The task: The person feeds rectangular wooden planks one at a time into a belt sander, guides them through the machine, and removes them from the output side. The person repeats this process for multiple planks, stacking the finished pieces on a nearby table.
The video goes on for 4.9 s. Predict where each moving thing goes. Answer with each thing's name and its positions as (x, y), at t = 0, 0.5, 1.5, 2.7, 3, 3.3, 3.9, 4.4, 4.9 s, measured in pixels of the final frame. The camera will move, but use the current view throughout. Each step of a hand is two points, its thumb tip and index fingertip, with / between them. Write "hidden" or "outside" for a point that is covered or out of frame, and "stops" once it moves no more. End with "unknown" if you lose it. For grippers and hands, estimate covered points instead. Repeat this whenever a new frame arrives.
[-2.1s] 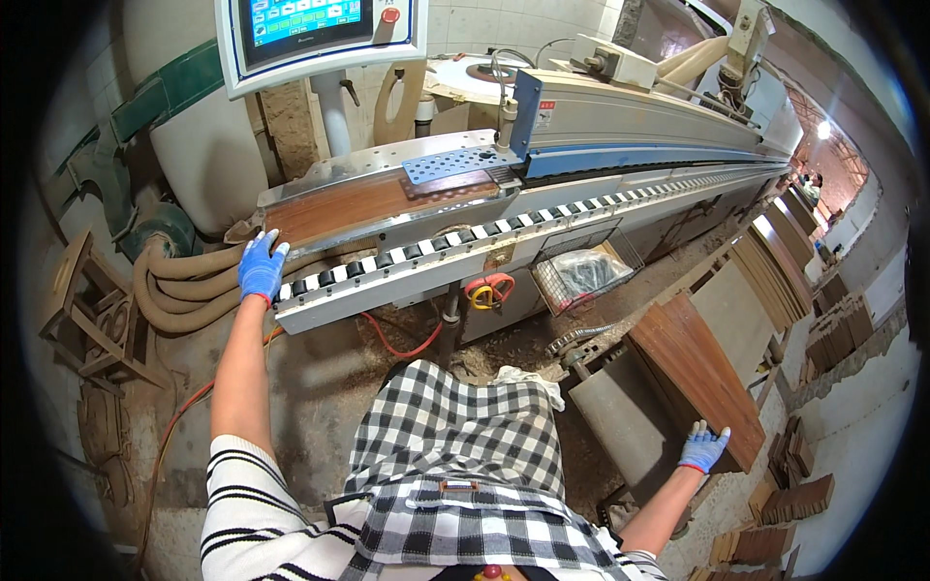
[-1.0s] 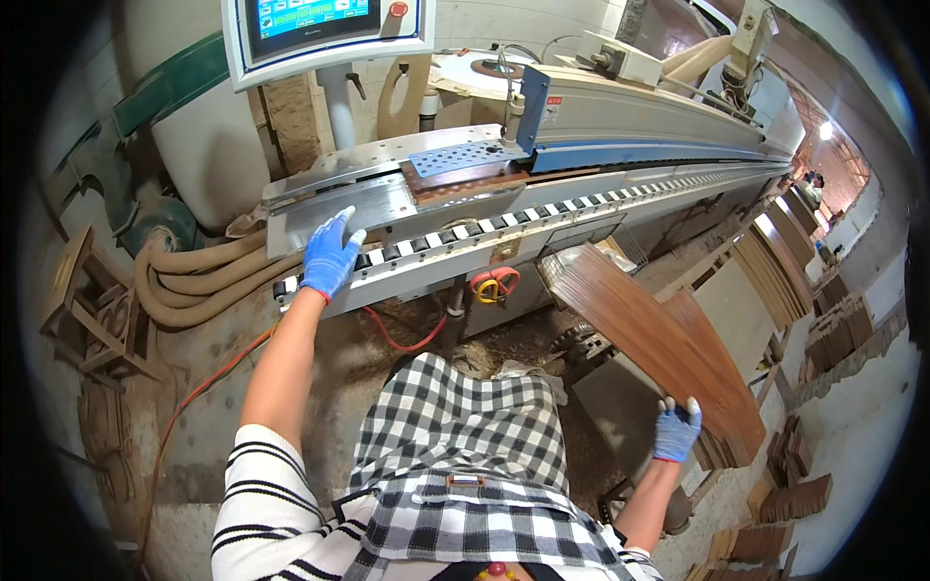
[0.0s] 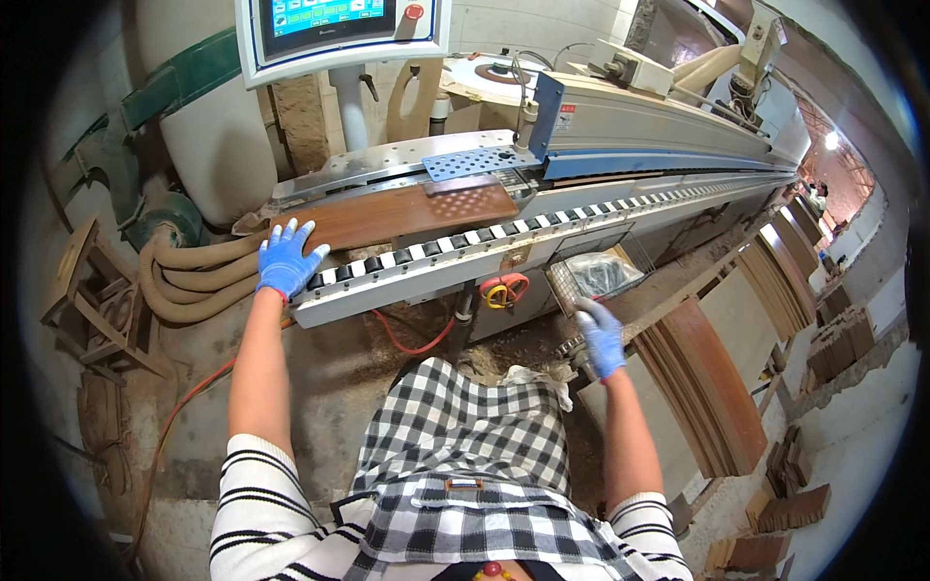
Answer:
brown wooden plank: (395, 214) (401, 195) (398, 198) (398, 196) (412, 196) (438, 189) (511, 184) (511, 184) hidden
brown wooden plank: (718, 381) (718, 381) (714, 384) (705, 382) (705, 382) (705, 383) (645, 339) (443, 269) (399, 217)
left hand: (325, 250)/(308, 223) (334, 232)/(314, 209) (330, 232)/(309, 213) (302, 239)/(287, 223) (316, 235)/(302, 219) (361, 222)/(344, 206) (366, 238)/(356, 212) (359, 298)/(348, 254) (329, 246)/(308, 220)
right hand: (580, 317)/(582, 298) (664, 328)/(662, 308) (723, 410)/(706, 411) (731, 439)/(719, 432) (734, 442)/(723, 435) (739, 443)/(726, 437) (696, 401)/(690, 397) (505, 286)/(493, 284) (583, 317)/(581, 303)

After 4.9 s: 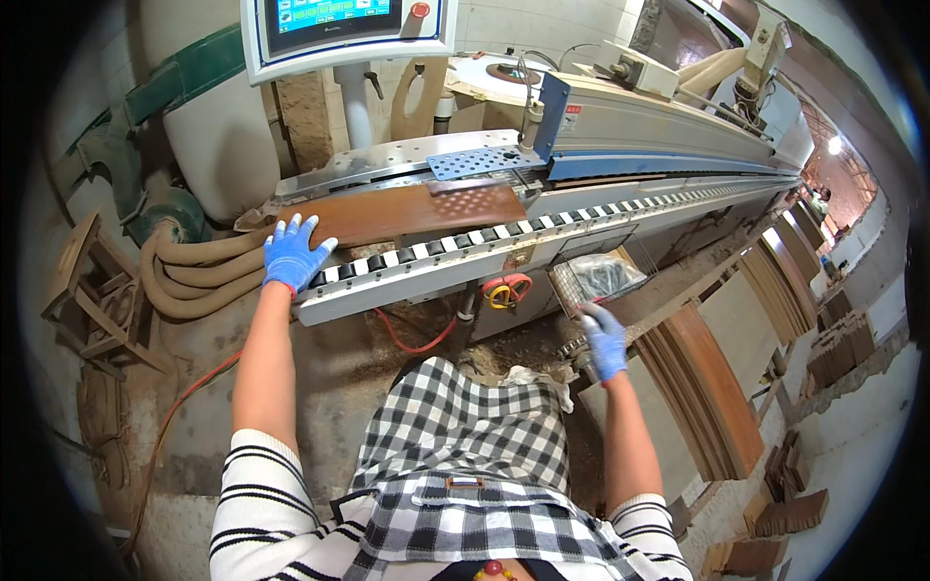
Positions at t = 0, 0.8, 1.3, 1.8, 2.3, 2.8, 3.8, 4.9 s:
brown wooden plank: (404, 215) (397, 194) (396, 195) (394, 195) (397, 197) (404, 194) (502, 180) hidden
brown wooden plank: (718, 383) (721, 386) (719, 389) (709, 388) (709, 388) (709, 388) (696, 391) (404, 223)
left hand: (332, 243)/(311, 217) (343, 228)/(316, 207) (337, 229)/(313, 209) (318, 234)/(297, 214) (309, 236)/(289, 218) (317, 233)/(299, 216) (384, 223)/(364, 198) (331, 256)/(316, 226)
right hand: (586, 318)/(584, 305) (665, 354)/(664, 334) (727, 413)/(703, 410) (719, 420)/(706, 414) (722, 425)/(705, 417) (731, 438)/(711, 431) (729, 451)/(717, 445) (540, 306)/(524, 291)

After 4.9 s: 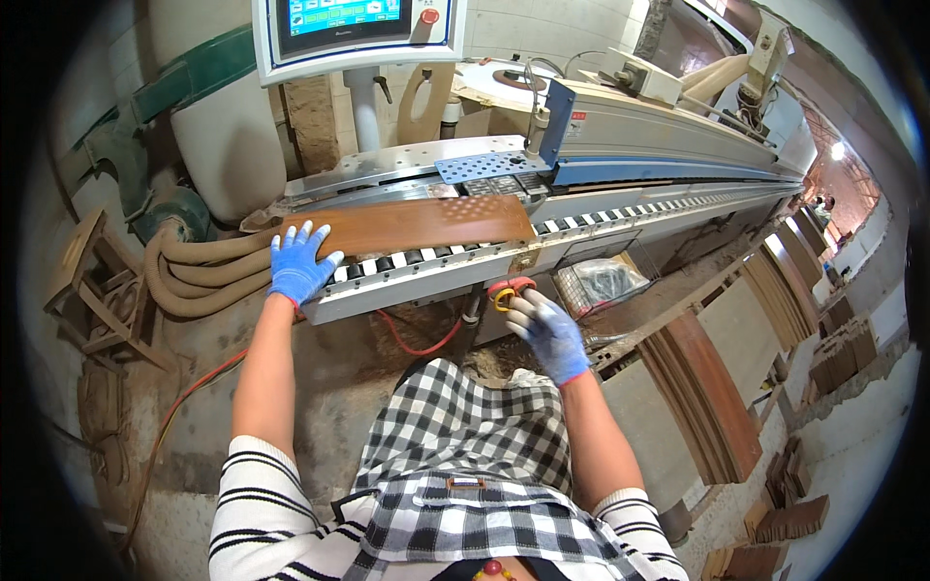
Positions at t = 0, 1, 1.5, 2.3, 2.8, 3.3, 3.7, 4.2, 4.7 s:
brown wooden plank: (410, 225) (425, 193) (422, 196) (419, 198) (422, 198) (470, 190) (527, 192) stops
brown wooden plank: (715, 388) (722, 390) (714, 393) (705, 392) (705, 392) (705, 393) (681, 381) (517, 285) (418, 231)
left hand: (337, 257)/(322, 228) (347, 231)/(326, 210) (341, 232)/(324, 212) (320, 237)/(297, 218) (318, 236)/(299, 219) (384, 220)/(361, 199) (390, 232)/(372, 204) (394, 295)/(389, 244) (343, 264)/(328, 230)
right hand: (543, 307)/(527, 293) (662, 356)/(660, 343) (721, 411)/(700, 409) (715, 425)/(702, 417) (727, 441)/(709, 433) (734, 449)/(715, 442) (714, 446)/(707, 440) (584, 326)/(572, 317) (533, 301)/(518, 283)

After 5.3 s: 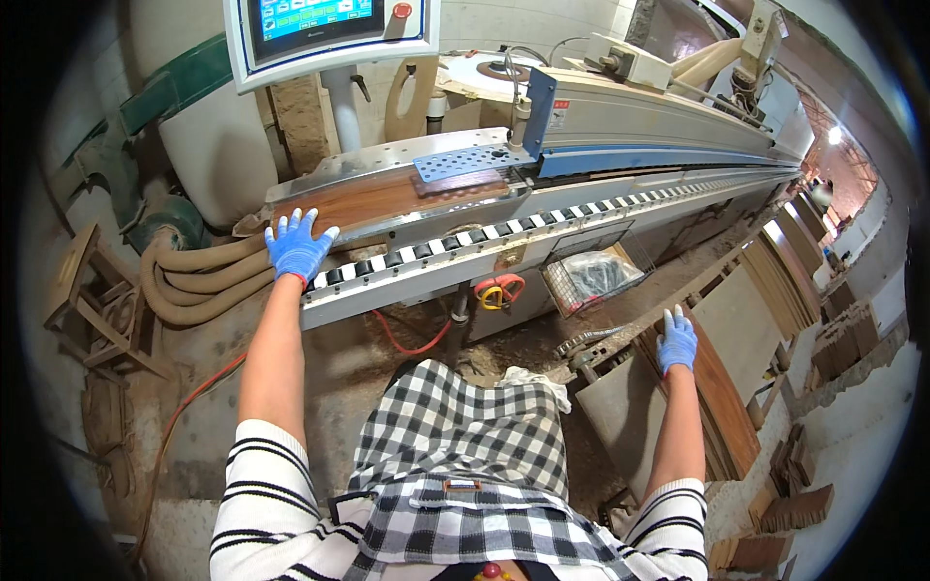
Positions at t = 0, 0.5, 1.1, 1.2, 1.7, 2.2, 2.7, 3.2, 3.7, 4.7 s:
brown wooden plank: (387, 199) (382, 200) (378, 202) (377, 203) (380, 206) (387, 206) (431, 194) (492, 189) (492, 189) hidden
brown wooden plank: (716, 386) (719, 391) (715, 392) (712, 392) (703, 394) (703, 393) (703, 392) (678, 372) (479, 288) (389, 200)
right hand: (662, 338)/(668, 312) (665, 346)/(664, 332) (721, 412)/(706, 409) (717, 412)/(704, 410) (708, 416)/(697, 410) (718, 429)/(701, 422) (729, 443)/(711, 434) (710, 434)/(701, 429) (557, 311)/(548, 307) (665, 343)/(669, 318)

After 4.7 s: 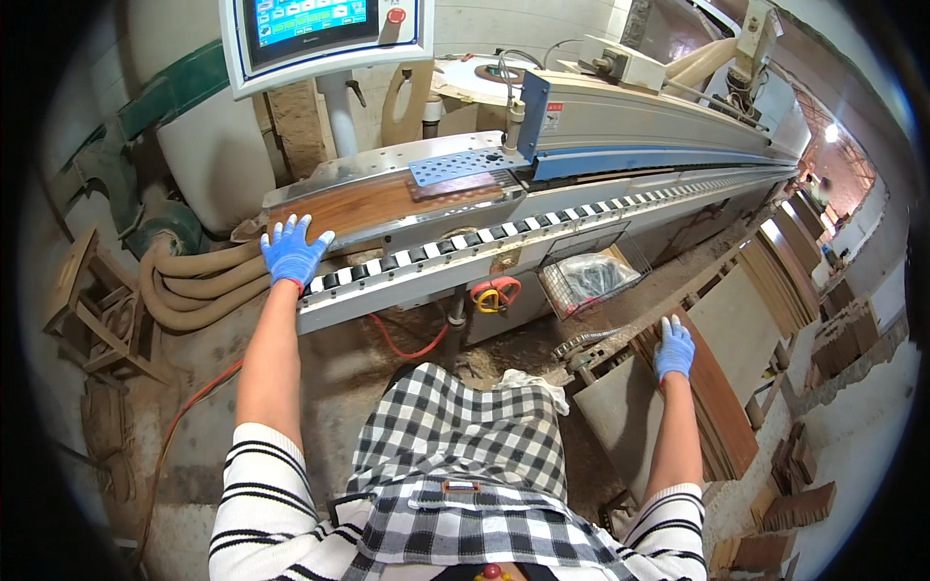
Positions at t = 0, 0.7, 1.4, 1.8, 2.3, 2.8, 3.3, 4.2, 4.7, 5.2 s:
brown wooden plank: (384, 205) (383, 205) (381, 203) (380, 203) (380, 205) (424, 195) (473, 188) (473, 188) hidden hidden
brown wooden plank: (712, 389) (714, 389) (704, 392) (700, 393) (698, 392) (700, 393) (677, 378) (410, 246) (395, 195) (353, 193)
brown wooden plank: hidden hidden hidden hidden hidden hidden (717, 394) (717, 394) (717, 394) (734, 338)
stack of wooden planks: (702, 407) (702, 407) (702, 407) (702, 407) (702, 407) (702, 407) (702, 407) (702, 407) (702, 407) (719, 354)
left hand: (330, 237)/(305, 217) (328, 238)/(303, 220) (319, 240)/(300, 224) (303, 244)/(283, 227) (298, 245)/(279, 229) (356, 227)/(335, 208) (361, 240)/(344, 211) (329, 283)/(314, 247) (326, 238)/(305, 213) (276, 229)/(260, 216)
right hand: (662, 344)/(666, 319) (655, 362)/(656, 343) (709, 411)/(696, 410) (703, 424)/(692, 418) (715, 439)/(700, 430) (725, 438)/(711, 431) (706, 426)/(696, 422) (507, 303)/(493, 283) (722, 380)/(724, 373) (721, 366)/(721, 382)

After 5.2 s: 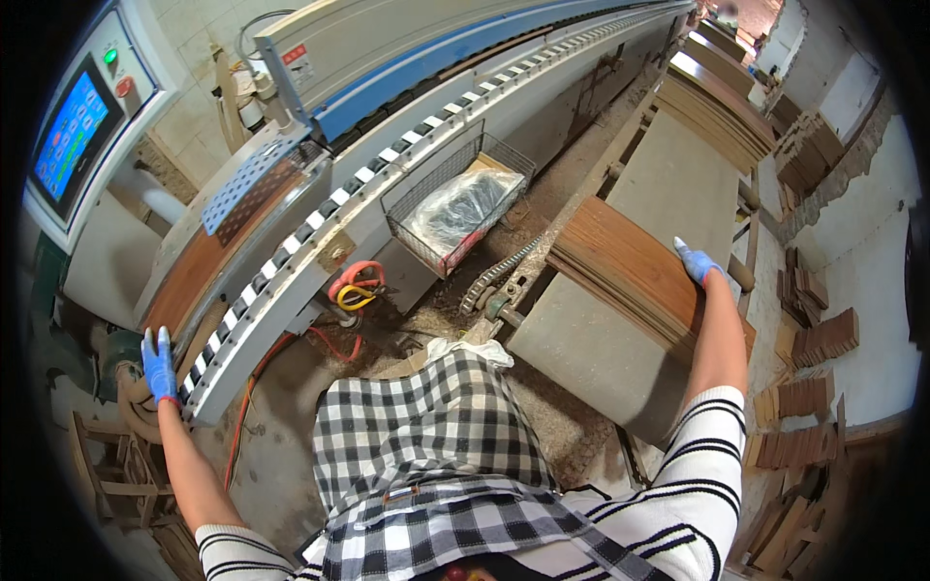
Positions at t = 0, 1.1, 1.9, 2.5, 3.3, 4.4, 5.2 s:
brown wooden plank: (206, 250) (204, 245) (205, 260) (210, 256) (246, 211) (332, 133) hidden
brown wooden plank: (651, 269) (626, 305) (614, 412) (495, 547) (531, 478) (259, 273) (236, 238)
stack of wooden planks: (639, 286) (610, 316) (592, 400) stops
left hand: (161, 333)/(148, 327) (151, 334)/(143, 330) (168, 323)/(155, 320) (178, 339)/(163, 328) (206, 285)/(190, 273) (200, 374)/(176, 352) (191, 323)/(170, 315)
right hand: (678, 239)/(685, 254) (647, 279)/(643, 292) (536, 300)/(524, 276) (659, 343)/(640, 352) (688, 366)/(669, 358) (312, 313)/(303, 304) (534, 278)/(522, 256)

